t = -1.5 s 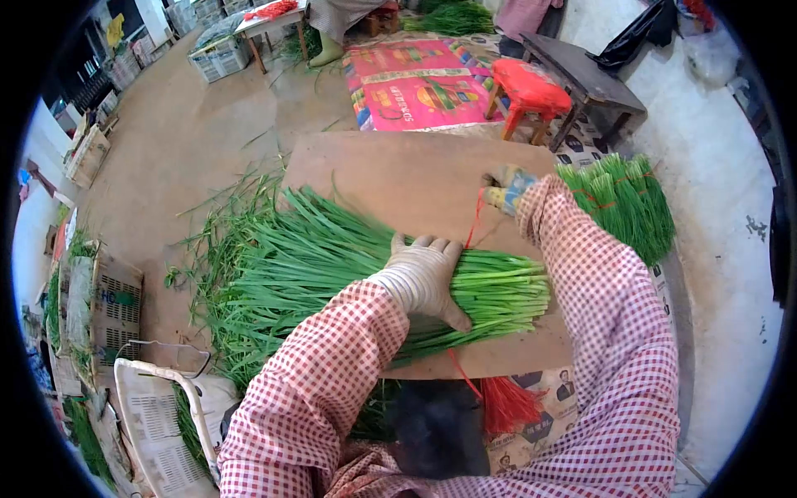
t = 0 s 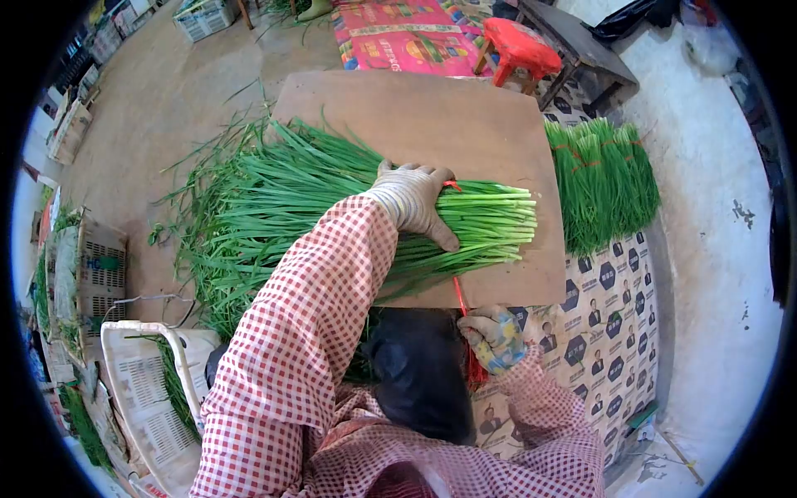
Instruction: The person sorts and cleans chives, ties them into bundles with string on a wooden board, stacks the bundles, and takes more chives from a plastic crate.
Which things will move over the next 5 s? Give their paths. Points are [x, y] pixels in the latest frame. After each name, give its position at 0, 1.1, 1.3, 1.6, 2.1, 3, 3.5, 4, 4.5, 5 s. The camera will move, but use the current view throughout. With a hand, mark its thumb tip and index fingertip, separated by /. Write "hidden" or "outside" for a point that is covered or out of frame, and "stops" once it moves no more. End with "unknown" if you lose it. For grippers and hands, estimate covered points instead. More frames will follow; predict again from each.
large bundle of green chives: [371, 209] [351, 204] [350, 208] [353, 208] [355, 206] [355, 215] [368, 218] [364, 208] [397, 204] [398, 209]
red tying string: [458, 286] [467, 221] [462, 227] [464, 222] [466, 219] [459, 235] [462, 253] [479, 248] [476, 256] [461, 261]
left hand: [448, 251]/[445, 176] [451, 254]/[448, 182] [450, 257]/[448, 185] [450, 255]/[448, 181] [441, 261]/[443, 178] [447, 266]/[455, 184] [442, 269]/[452, 188] [422, 284]/[450, 186] [435, 267]/[459, 200] [501, 288]/[500, 307]
right hand: [468, 330]/[460, 322] [454, 211]/[463, 191] [451, 204]/[458, 196] [457, 206]/[462, 207] [483, 213]/[479, 203] [464, 218]/[462, 222] [446, 315]/[447, 296] [580, 168]/[569, 187] [475, 227]/[481, 177] [454, 248]/[472, 205]

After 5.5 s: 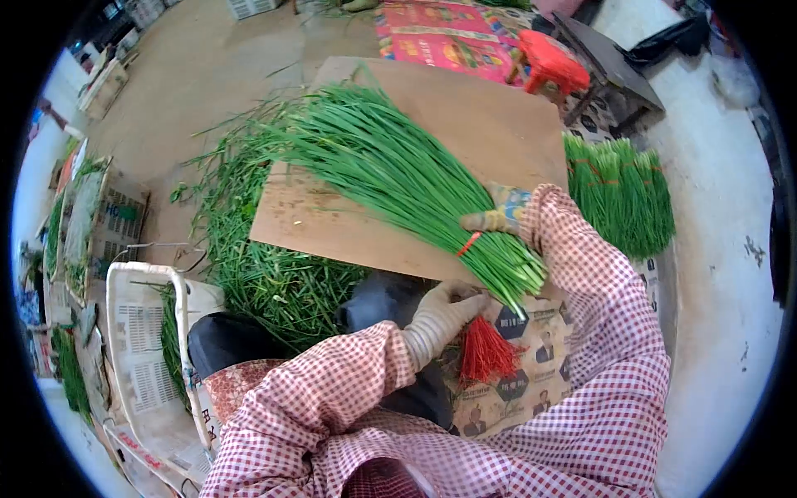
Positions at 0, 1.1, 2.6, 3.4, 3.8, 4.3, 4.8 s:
large bundle of green chives: [408, 184] [520, 43] [351, 182] [360, 181] [370, 188] [395, 182] [392, 189]
red tying string: [470, 244] [580, 20] [468, 188] [467, 201] [459, 196] [460, 188] [449, 202]
left hand: [484, 293]/[477, 297] [464, 167]/[456, 136] [320, 226]/[306, 216] [330, 199]/[327, 184] [207, 192]/[204, 186] [441, 230]/[459, 145] [441, 241]/[454, 162]
right hand: [462, 228]/[467, 175] [416, 196]/[432, 135] [451, 229]/[460, 157] [449, 226]/[458, 161] [447, 212]/[460, 153] [486, 253]/[508, 181] [505, 232]/[491, 210]

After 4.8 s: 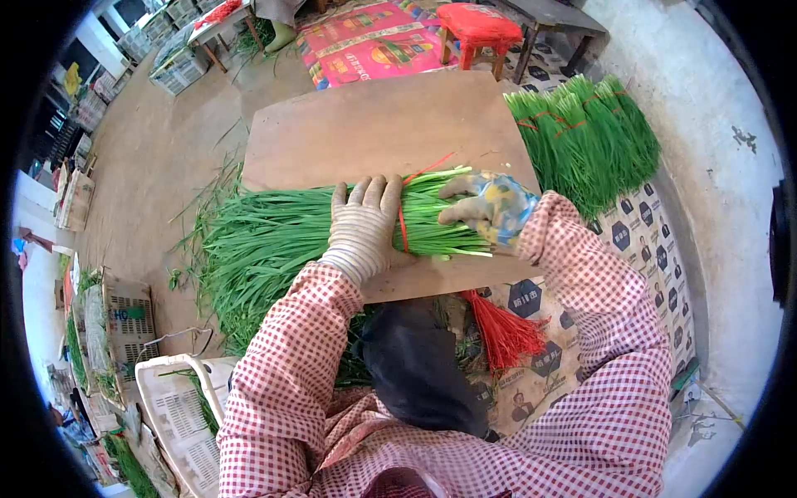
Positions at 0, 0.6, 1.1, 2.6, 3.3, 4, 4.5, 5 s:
large bundle of green chives: [342, 227] [337, 227] [336, 228] [329, 237] [335, 254] [338, 253] [330, 259] [333, 260]
red tying string: [402, 218] [402, 220] [403, 220] [407, 229] [402, 254] [409, 247] [412, 249] [418, 263]
left hand: [409, 258]/[392, 177] [412, 259]/[394, 176] [410, 255]/[393, 175] [398, 281]/[394, 192] [391, 301]/[376, 209] [402, 279]/[387, 194] [410, 276]/[396, 199] [411, 283]/[400, 207]
right hand: [465, 231]/[442, 214] [568, 281]/[556, 267] [468, 228]/[461, 210] [464, 278]/[449, 202] [480, 286]/[479, 221] [467, 264]/[427, 185] [450, 246]/[438, 192] [431, 226]/[425, 274]

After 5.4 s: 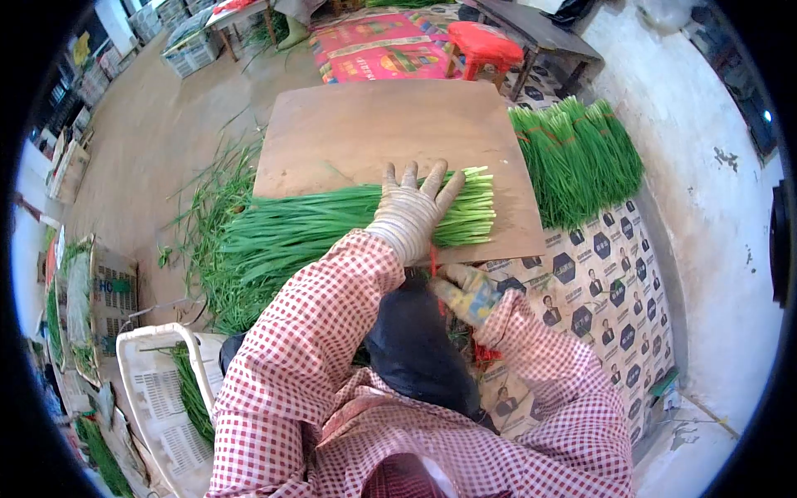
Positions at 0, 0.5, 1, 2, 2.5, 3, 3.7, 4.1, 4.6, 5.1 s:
large bundle of green chives: [361, 222] [421, 191] [398, 214] [418, 199] [399, 170] [679, 404] [674, 345] [691, 321] [645, 211] [535, 138]
red tying string: [433, 258] [438, 258] [451, 227] [420, 257] [439, 195] [632, 267] [533, 270] [592, 307] [574, 241] [518, 134]
left hand: [425, 225]/[454, 165] [433, 247]/[462, 184] [428, 237]/[449, 177] [416, 238]/[450, 174] [429, 187]/[449, 87] [601, 338]/[520, 148] [553, 296]/[541, 252] [567, 295]/[563, 262] [523, 233]/[525, 189] [537, 223]/[541, 188]
right hand: [432, 286]/[434, 282] [435, 289]/[436, 277] [459, 193]/[447, 201] [398, 298]/[402, 297] [504, 267]/[505, 246] [584, 358]/[609, 224] [525, 342]/[574, 279] [584, 355]/[588, 321] [576, 284]/[589, 257] [514, 193]/[520, 174]

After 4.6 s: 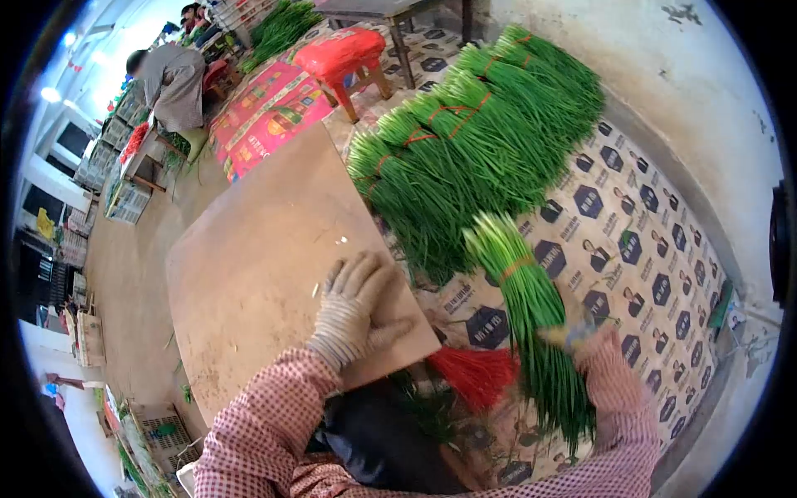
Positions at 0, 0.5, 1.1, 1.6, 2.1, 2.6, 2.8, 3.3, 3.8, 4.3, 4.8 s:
large bundle of green chives: [538, 324] [393, 161] [401, 189] [401, 189] [401, 189] [401, 189] [401, 189] [401, 189] hidden hidden hidden
red tying string: [517, 266] [415, 136] hidden hidden hidden hidden hidden hidden hidden hidden hidden
red tying string: hidden hidden hidden hidden hidden [467, 431] [362, 396] [291, 341] [291, 341] hidden hidden
white plastic crate: [214, 497] [214, 497] [214, 497] [214, 497] [214, 497] [214, 497] [214, 497] [214, 497] outside outside outside
left hand: [405, 325]/[384, 265] [406, 318]/[395, 262] [400, 314]/[388, 270] [263, 304]/[239, 266] [344, 394]/[330, 329] [332, 370]/[315, 318] [209, 345]/[190, 330] outside outside outside outside
right hand: [535, 331]/[550, 275] [441, 210]/[440, 182] [530, 385]/[537, 381] [515, 400]/[519, 397] [520, 424]/[517, 423] [451, 447]/[455, 441] [313, 390]/[322, 381] [251, 250]/[260, 222] [201, 318]/[180, 289] outside outside

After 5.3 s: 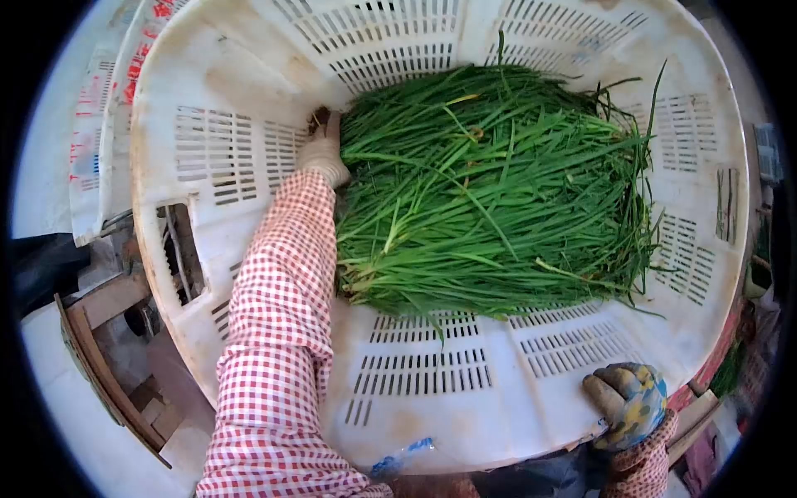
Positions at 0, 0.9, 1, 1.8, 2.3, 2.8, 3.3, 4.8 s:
white plastic crate: [455, 205] [462, 226] [460, 228] [262, 312] [235, 326] [245, 348] [294, 339] [411, 230]
handful of loose chives: [461, 255] [456, 260] [455, 266] [426, 246] [430, 240] [424, 242] [421, 244] [484, 230]
left hand: [338, 171]/[330, 110] [349, 270]/[360, 243] [341, 288]/[350, 250] [213, 350]/[147, 300] [214, 352]/[154, 303] [217, 344]/[177, 300] [218, 349]/[159, 292] [375, 188]/[424, 152]
right hand: [588, 427]/[591, 384] [591, 420]/[591, 385] [588, 422]/[590, 385] [398, 308]/[361, 226] [396, 269]/[378, 209] [403, 296]/[375, 235] [408, 281]/[381, 216] [444, 261]/[432, 131]

